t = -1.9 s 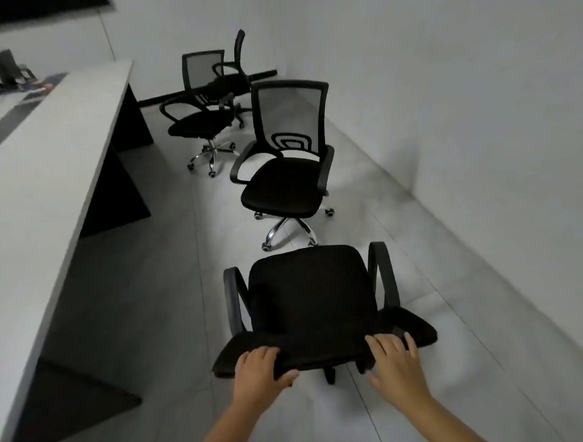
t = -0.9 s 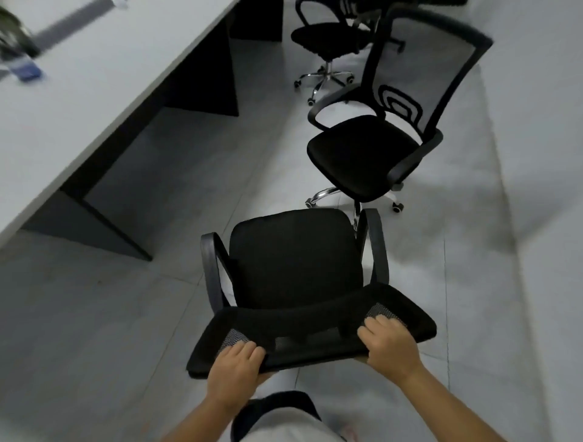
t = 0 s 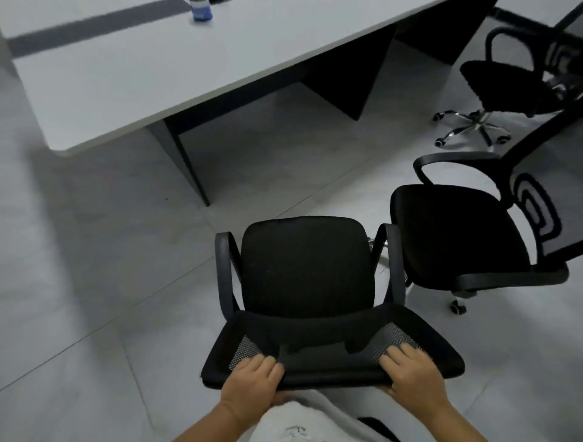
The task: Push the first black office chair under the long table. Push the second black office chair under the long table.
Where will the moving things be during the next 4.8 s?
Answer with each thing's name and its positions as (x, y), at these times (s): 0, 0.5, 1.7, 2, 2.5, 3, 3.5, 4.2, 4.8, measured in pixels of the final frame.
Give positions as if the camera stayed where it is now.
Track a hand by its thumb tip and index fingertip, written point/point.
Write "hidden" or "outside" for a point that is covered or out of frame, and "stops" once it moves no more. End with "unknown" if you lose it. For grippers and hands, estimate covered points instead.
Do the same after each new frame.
black mesh office chair with black base: (314, 296) (321, 259) (282, 168) (268, 153) (258, 148) (262, 151) (262, 133) stops
left hand: (296, 377)/(275, 371) (350, 322)/(339, 314) (279, 176)/(265, 162) (270, 151)/(260, 137) (244, 121)/(231, 96) (244, 81)/(235, 95) (327, 95)/(330, 98) (532, 252)/(554, 253) outside
right hand: (375, 379)/(388, 373) (408, 295)/(421, 279) (330, 150)/(328, 137) (319, 123)/(314, 112) (284, 73)/(280, 76) (286, 74)/(285, 76) (352, 113)/(364, 122) (549, 307)/(564, 338) outside

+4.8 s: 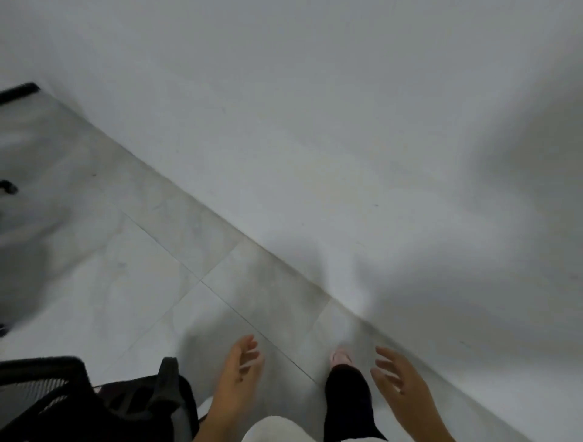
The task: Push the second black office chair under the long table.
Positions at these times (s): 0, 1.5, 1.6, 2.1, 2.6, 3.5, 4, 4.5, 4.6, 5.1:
black mesh office chair with chrome base: (100, 406) (100, 406) (100, 406) outside outside outside outside outside outside outside
left hand: (259, 358)/(256, 338) (5, 270)/outside outside outside/(10, 392) outside outside outside unknown
right hand: (363, 373)/(371, 356) outside outside outside outside outside outside outside outside unknown

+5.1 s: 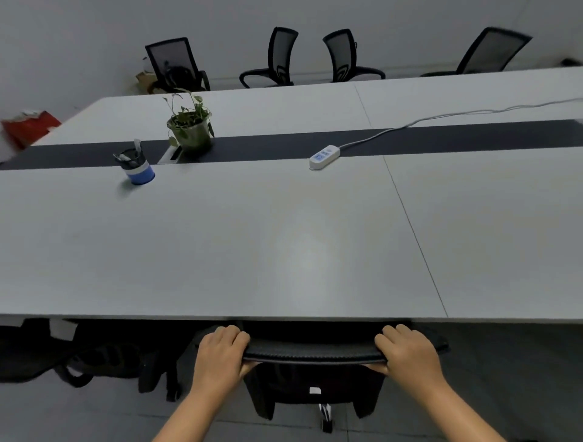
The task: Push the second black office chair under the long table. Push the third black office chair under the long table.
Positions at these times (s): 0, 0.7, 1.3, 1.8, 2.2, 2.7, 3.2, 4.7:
black mesh office chair with chrome base: (312, 360) (309, 368) hidden hidden hidden hidden hidden (368, 369)
left hand: (255, 358)/(242, 342) (320, 369)/(316, 356) unknown
right hand: (366, 371)/(388, 357) (364, 369)/(379, 347) unknown

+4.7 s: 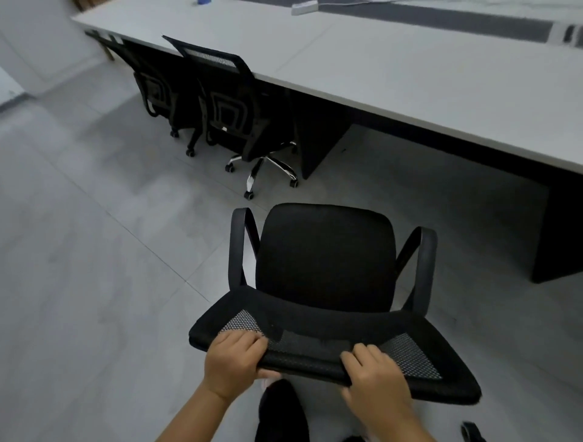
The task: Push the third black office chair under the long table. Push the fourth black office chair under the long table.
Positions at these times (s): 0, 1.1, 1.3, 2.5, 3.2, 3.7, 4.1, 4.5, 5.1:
black mesh office chair with chrome base: (328, 292) (350, 197) (347, 196) (346, 180) (347, 152) stops
left hand: (285, 358)/(265, 344) (312, 156)/(296, 163) (310, 137)/(296, 145) (320, 89)/(309, 90) (318, 123)/(323, 133) (280, 304)/(279, 309) outside outside unknown
right hand: (350, 405)/(346, 372) (334, 200)/(348, 183) (330, 182)/(345, 166) (334, 96)/(351, 105) (322, 137)/(341, 158) (217, 333)/(220, 358) outside unknown

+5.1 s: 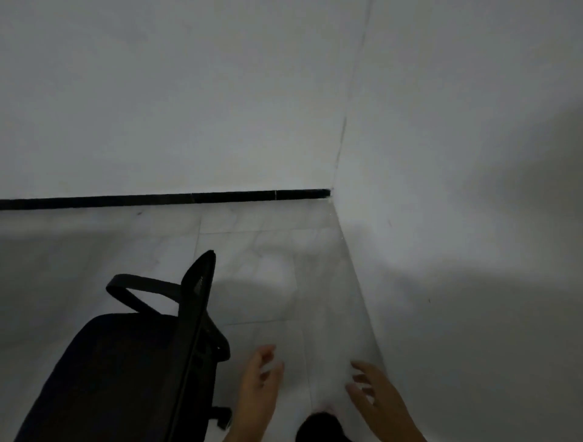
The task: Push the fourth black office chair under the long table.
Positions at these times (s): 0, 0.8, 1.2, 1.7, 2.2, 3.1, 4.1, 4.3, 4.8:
black mesh office chair with black base: (132, 369) (132, 369) (132, 369) (135, 396) (97, 431) outside outside outside outside
left hand: (279, 365)/(279, 350) (234, 243)/(227, 234) (195, 334)/(183, 326) (178, 390)/(163, 408) (106, 414)/outside outside outside unknown
right hand: (354, 395)/(345, 354) (271, 221)/(261, 212) (223, 262)/(202, 258) (186, 320)/(200, 309) (129, 332)/(133, 313) outside outside outside outside

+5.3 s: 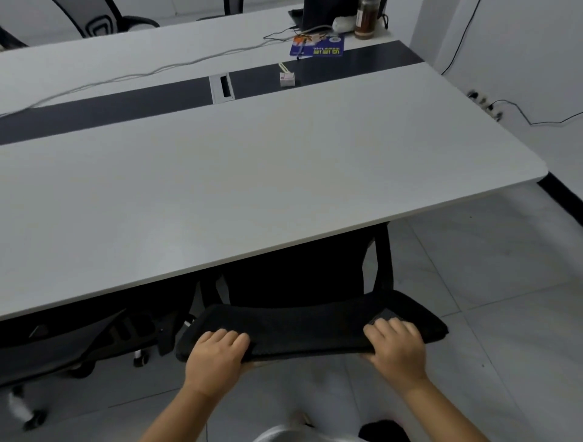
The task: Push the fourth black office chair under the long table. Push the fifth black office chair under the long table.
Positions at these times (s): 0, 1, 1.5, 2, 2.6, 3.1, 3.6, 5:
black mesh office chair with black base: (305, 305) (342, 254) (284, 284) (284, 284) hidden hidden hidden hidden
left hand: (255, 365)/(239, 345) (316, 272)/(283, 286) (426, 277)/(414, 274) (519, 309)/(531, 301) outside (582, 100)/outside (535, 47)/(533, 41) outside
right hand: (354, 347)/(368, 331) (375, 245)/(391, 245) (464, 281)/(450, 266) outside outside outside outside/(582, 29) outside

